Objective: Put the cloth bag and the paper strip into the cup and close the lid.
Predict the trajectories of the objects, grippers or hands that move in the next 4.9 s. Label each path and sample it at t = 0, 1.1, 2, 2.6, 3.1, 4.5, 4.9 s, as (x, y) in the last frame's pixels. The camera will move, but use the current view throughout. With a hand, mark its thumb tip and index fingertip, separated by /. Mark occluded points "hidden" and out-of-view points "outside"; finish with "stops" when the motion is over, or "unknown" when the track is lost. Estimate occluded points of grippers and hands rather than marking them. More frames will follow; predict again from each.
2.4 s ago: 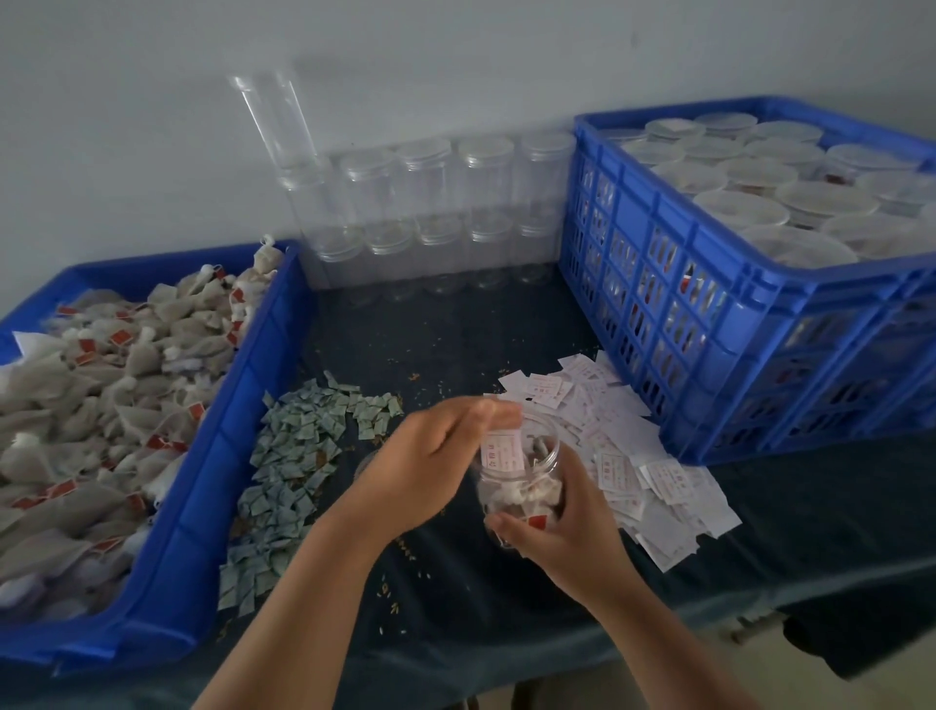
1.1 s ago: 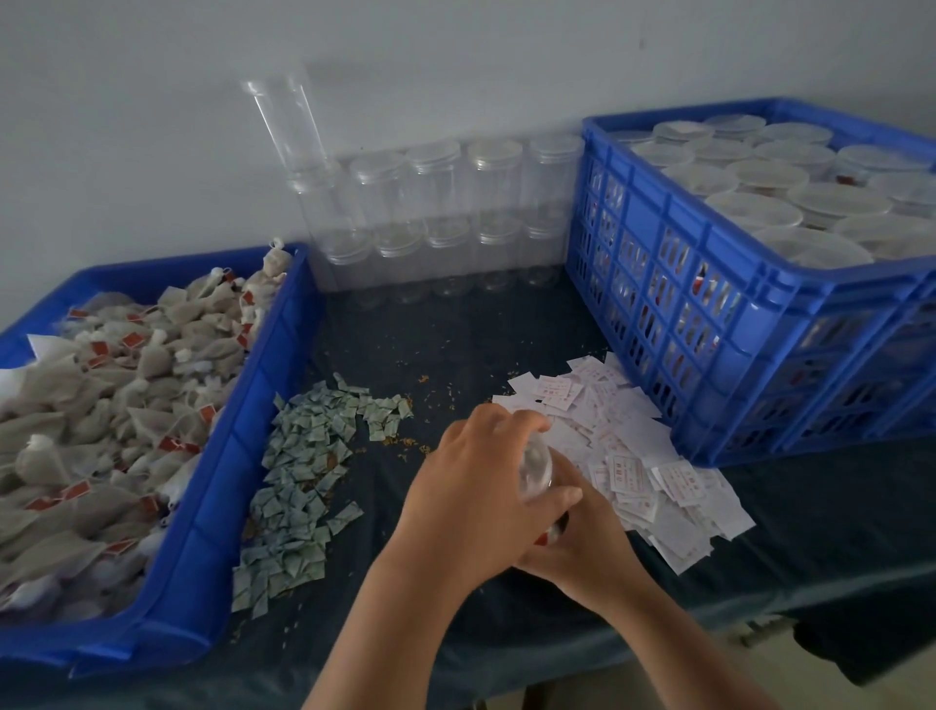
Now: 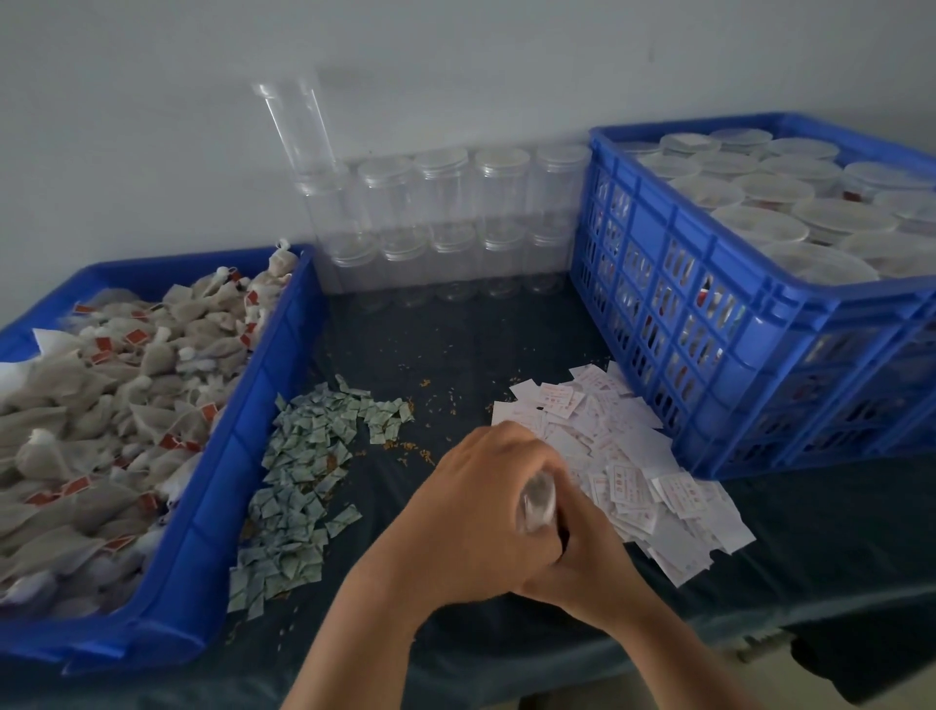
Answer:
clear plastic cup: (538, 515) (540, 513) (652, 449) outside (666, 105) (642, 103) (642, 103)
clear round lid: (532, 495) (533, 476) (686, 367) outside (680, 58) (652, 50) (652, 50)
left hand: (556, 527)/(568, 485) (574, 493)/(564, 450) (708, 367)/(667, 318) (793, 230)/(819, 247) (765, 234)/(799, 244) (570, 299)/(577, 278) (424, 431)/(428, 440)
right hand: (489, 566)/(505, 481) (497, 555)/(516, 470) (611, 474)/(635, 380) outside (630, 105)/(693, 87) (568, 376)/(548, 332) (464, 441)/(468, 429)

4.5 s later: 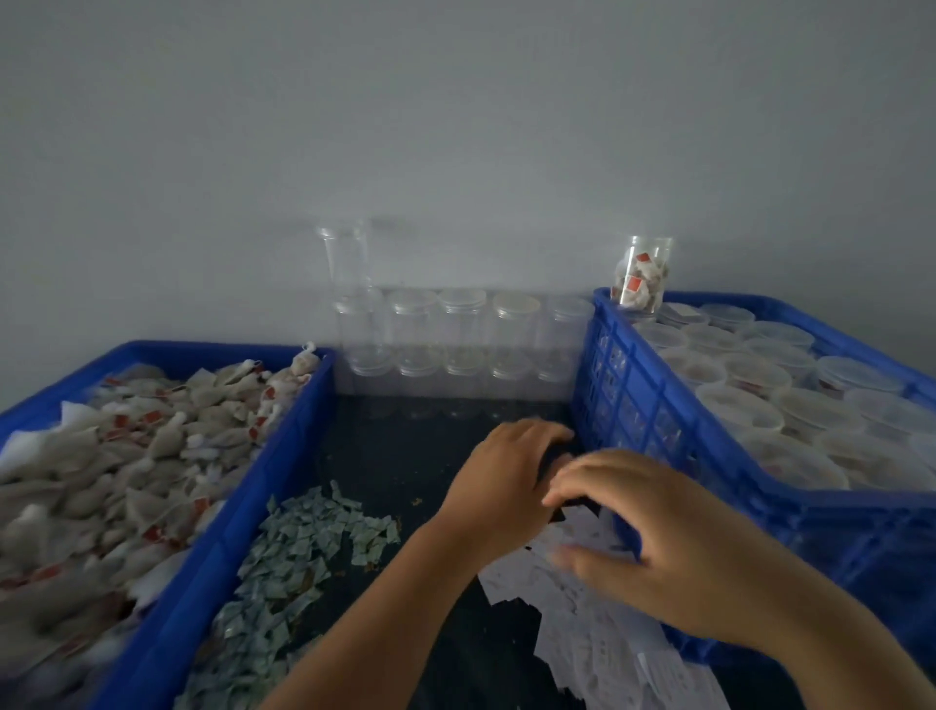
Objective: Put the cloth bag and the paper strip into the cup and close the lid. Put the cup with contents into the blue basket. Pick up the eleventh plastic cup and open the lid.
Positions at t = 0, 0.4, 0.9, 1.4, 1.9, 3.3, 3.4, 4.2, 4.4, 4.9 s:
clear plastic cup: (348, 258) (348, 258) (348, 258) (353, 254) (380, 224) (457, 634) (453, 628) (424, 655) (440, 624) (439, 615)
clear round lid: (344, 228) (344, 228) (344, 228) (346, 226) (380, 190) (439, 591) (431, 583) (405, 635) (423, 601) (373, 534)
left hand: (566, 456)/(574, 433) (409, 559)/(411, 569) (385, 524)/(387, 547) (380, 526)/(387, 544) (380, 525)/(387, 546) (485, 613)/(470, 561) (477, 583)/(453, 549) (449, 549)/(415, 557) (444, 691)/(468, 556) (399, 549)/(386, 541)
right hand: (553, 554)/(540, 499) (448, 584)/(454, 569) (347, 294)/(405, 267) (330, 279)/(387, 264) (343, 253)/(400, 241) (399, 661)/(445, 577) (393, 661)/(441, 581) (372, 690)/(428, 577) (393, 656)/(443, 570) (389, 667)/(456, 567)

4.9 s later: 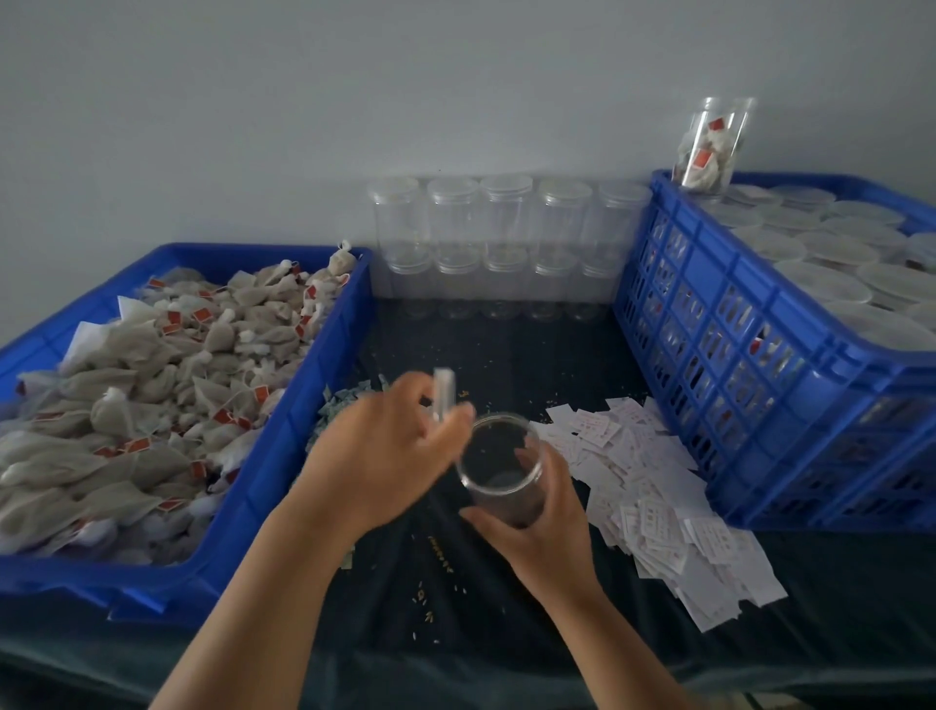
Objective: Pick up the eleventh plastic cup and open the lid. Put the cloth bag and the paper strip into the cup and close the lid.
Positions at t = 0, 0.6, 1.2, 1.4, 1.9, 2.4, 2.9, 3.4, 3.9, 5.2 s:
clear round lid: (443, 397) (454, 488) (448, 493) stops
bunch of white cloth bags with red tags: hidden hidden hidden hidden (202, 355) (190, 341) (398, 332) (477, 415) (487, 454) (492, 483)
left hand: (468, 411)/(451, 410) (458, 472)/(450, 453) (245, 413)/(265, 373) (240, 483)/(274, 423) (223, 365)/(187, 336) (208, 329)/(214, 348) (432, 318)/(406, 293) (510, 401)/(500, 396) (556, 409)/(513, 414) (499, 397)/(501, 398)
right hand: (458, 518)/(515, 438) (466, 521)/(509, 443) (462, 537)/(501, 452) (465, 540)/(495, 459) (470, 537)/(487, 467) (467, 528)/(496, 457) (457, 528)/(492, 451) (455, 523)/(488, 453) (460, 519)/(490, 455) (461, 518)/(498, 458)

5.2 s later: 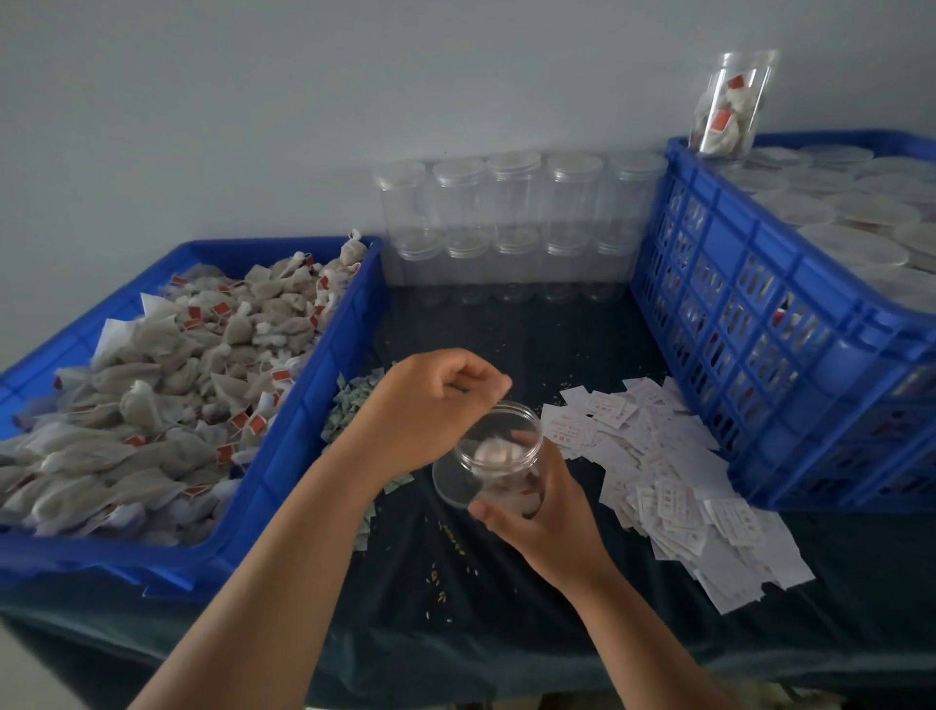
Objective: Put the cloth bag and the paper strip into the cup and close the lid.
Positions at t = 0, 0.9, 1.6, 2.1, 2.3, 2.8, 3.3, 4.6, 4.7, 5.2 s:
bunch of white cloth bags with red tags: (500, 466) (495, 476) (500, 478) (503, 494) (505, 496) (500, 495) (497, 497) hidden hidden hidden
bunch of white cloth bags with red tags: hidden (270, 388) (439, 389) (481, 391) (497, 446) (495, 454) (495, 455) hidden hidden hidden
white cloth bag with red tag: hidden hidden hidden hidden hidden hidden (276, 390) (508, 454) (501, 452) (494, 445)
left hand: (503, 378)/(506, 380) (274, 404)/(277, 412) (450, 377)/(438, 373) (479, 386)/(508, 342) (481, 413)/(522, 420) (263, 370)/(280, 360) (274, 398)/(271, 418) (495, 431)/(496, 466) (492, 415)/(513, 430) (421, 432)/(406, 399)
right hand: (469, 500)/(506, 441) (468, 524)/(496, 447) (465, 513)/(500, 441) (467, 512)/(499, 443) (468, 508)/(498, 448) (465, 512)/(497, 441) (465, 518)/(491, 447) (466, 512)/(497, 449) stops

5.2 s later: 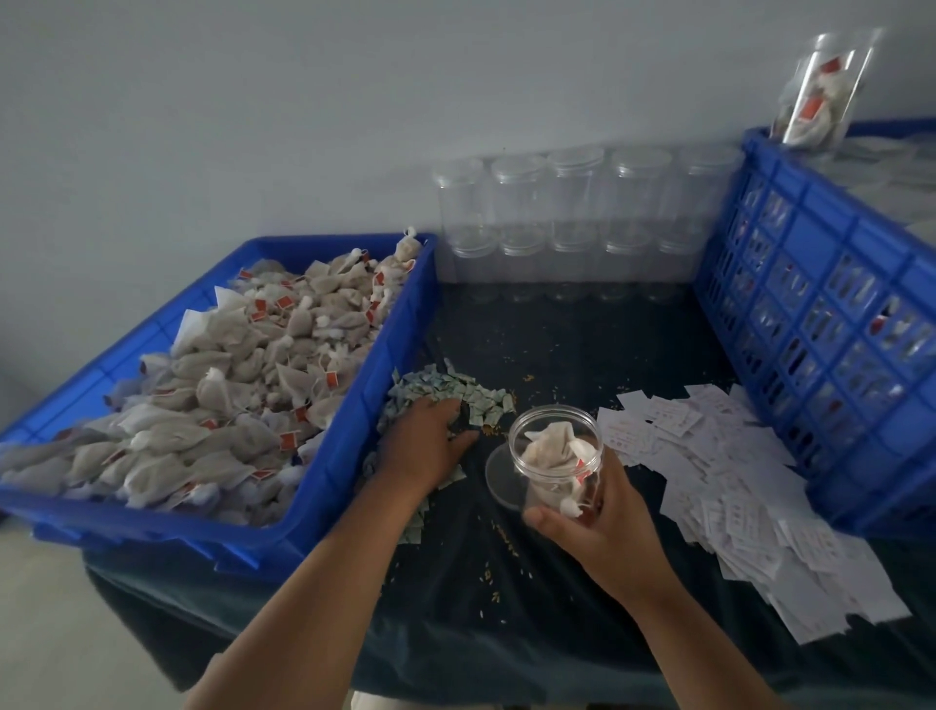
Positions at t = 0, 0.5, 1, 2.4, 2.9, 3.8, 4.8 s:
clear plastic cup: (559, 468) (566, 471) (638, 512) (640, 501) (640, 505) (634, 514) (646, 537)
clear round lid: (513, 476) (513, 476) (513, 476) (513, 476) (513, 476) (630, 466) (648, 503)
white cloth bag with red tag: (554, 448) (560, 451) (644, 495) (646, 495) (658, 493) hidden hidden
small green sachet: hidden (465, 380) (603, 452) (630, 473) (634, 465) (622, 469) hidden
white printed paper strip: hidden hidden hidden (643, 428) (626, 494) (613, 491) hidden
left hand: (474, 429)/(459, 396) (467, 368)/(473, 374) (645, 470)/(643, 444) (649, 414)/(661, 403) (584, 391)/(575, 392) (662, 498)/(649, 425) (714, 534)/(697, 533)
right hand: (525, 512)/(559, 445) (531, 524)/(570, 443) (595, 545)/(643, 467) (605, 533)/(641, 475) (604, 535)/(641, 476) (594, 543)/(629, 476) (596, 557)/(625, 495)

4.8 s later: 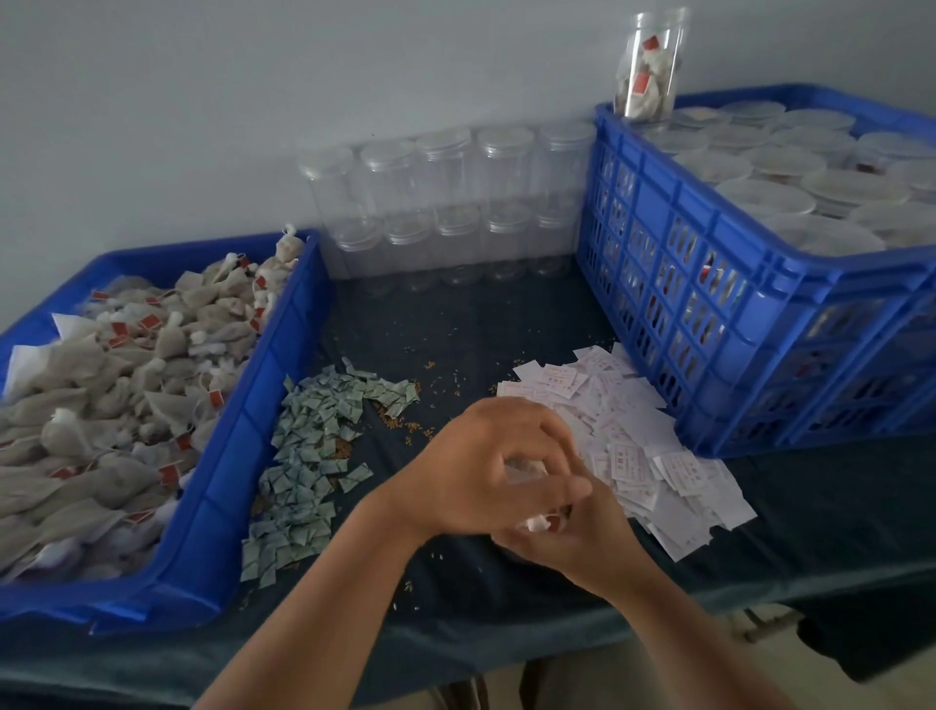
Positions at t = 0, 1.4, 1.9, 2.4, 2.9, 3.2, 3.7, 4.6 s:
clear plastic cup: (535, 498) (536, 488) (543, 492) (927, 294) (845, 9) (738, 52) (711, 67) outside
clear round lid: (526, 467) (545, 436) (563, 432) outside outside outside (727, 19) outside
white printed paper strip: hidden hidden hidden (899, 300) (827, 5) (724, 61) (705, 61) outside
left hand: (582, 483)/(570, 485) (585, 451)/(550, 370) (602, 414)/(586, 369) (762, 186)/(743, 221) (779, 192)/(736, 233) (801, 180)/(732, 217) (800, 179)/(782, 210) (511, 371)/(523, 380)
right hand: (492, 527)/(514, 463) (497, 513)/(521, 472) (502, 507)/(563, 379) (908, 269)/(918, 150) outside (691, 38)/outside (694, 5)/outside (555, 382)/(531, 346)

